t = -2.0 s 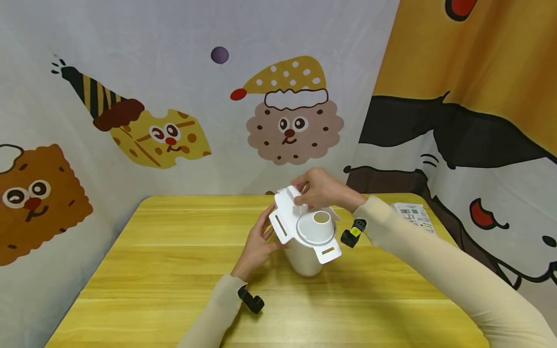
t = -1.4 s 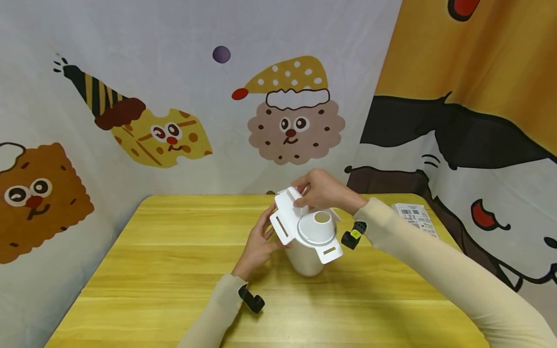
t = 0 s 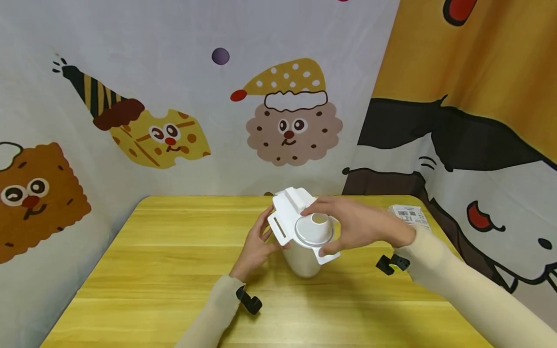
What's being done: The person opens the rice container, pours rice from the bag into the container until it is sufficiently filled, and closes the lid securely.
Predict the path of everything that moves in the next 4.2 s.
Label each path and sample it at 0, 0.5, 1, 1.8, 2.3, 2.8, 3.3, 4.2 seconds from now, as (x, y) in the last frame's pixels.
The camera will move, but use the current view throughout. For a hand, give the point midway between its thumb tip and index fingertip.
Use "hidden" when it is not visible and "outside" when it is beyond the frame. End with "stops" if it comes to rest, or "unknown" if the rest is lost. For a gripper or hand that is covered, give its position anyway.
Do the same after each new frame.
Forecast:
right hand: (311, 236) (314, 239) (313, 239) (312, 237) (311, 229) (314, 228) (327, 225) (330, 221)

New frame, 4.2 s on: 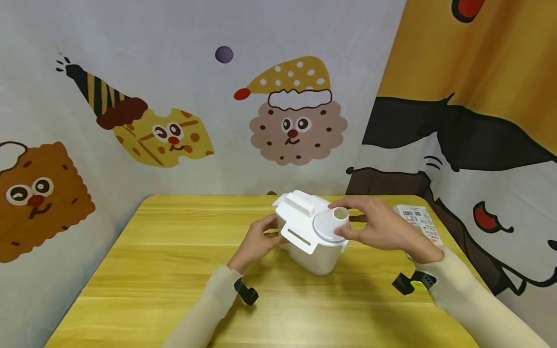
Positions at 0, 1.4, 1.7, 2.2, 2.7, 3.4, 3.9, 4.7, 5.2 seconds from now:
left hand: (291, 227) (292, 228) (293, 226) (293, 229) (298, 236) stops
right hand: (334, 222) (339, 211) (341, 212) (342, 209) (340, 201) (343, 204) (327, 222) (312, 234) (312, 235)

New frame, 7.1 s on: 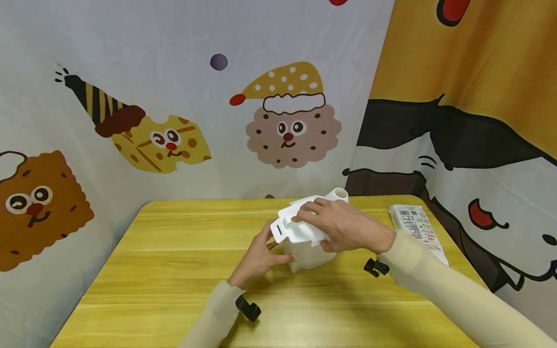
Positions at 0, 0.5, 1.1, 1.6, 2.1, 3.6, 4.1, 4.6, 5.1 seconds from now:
right hand: (310, 233) (310, 233) (316, 223) (337, 195) (340, 197) (332, 195) (333, 196) (325, 191) (321, 192)

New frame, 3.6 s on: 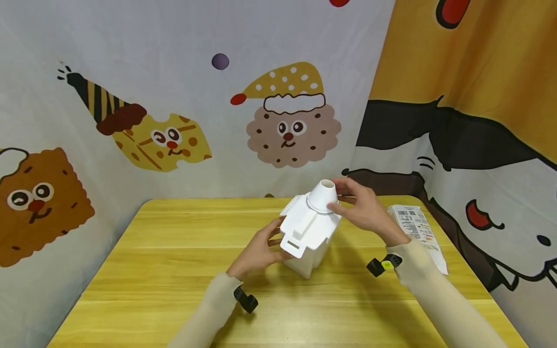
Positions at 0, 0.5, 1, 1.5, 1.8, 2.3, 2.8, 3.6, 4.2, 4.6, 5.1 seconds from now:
right hand: (332, 194) (332, 195) (325, 191) (321, 191) (320, 194) (319, 193) (313, 193) (318, 195) (312, 225) (313, 237) (312, 242)

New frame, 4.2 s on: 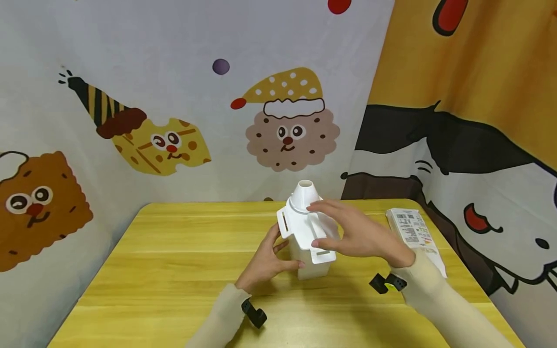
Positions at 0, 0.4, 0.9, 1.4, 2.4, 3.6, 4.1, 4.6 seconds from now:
left hand: (299, 241) (298, 241) (299, 241) (299, 241) (294, 236) (296, 228) stops
right hand: (312, 228) (312, 240) (311, 245) (312, 244) (311, 236) (317, 228) (322, 229) (325, 228)

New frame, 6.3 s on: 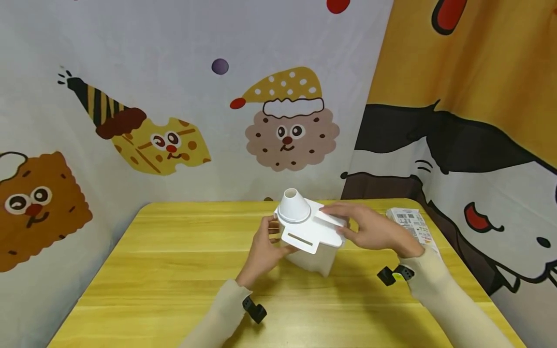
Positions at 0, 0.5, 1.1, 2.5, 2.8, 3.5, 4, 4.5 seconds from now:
right hand: (330, 221) (336, 222) (337, 221) (341, 214) (341, 211) (332, 219) (327, 238) (324, 247)

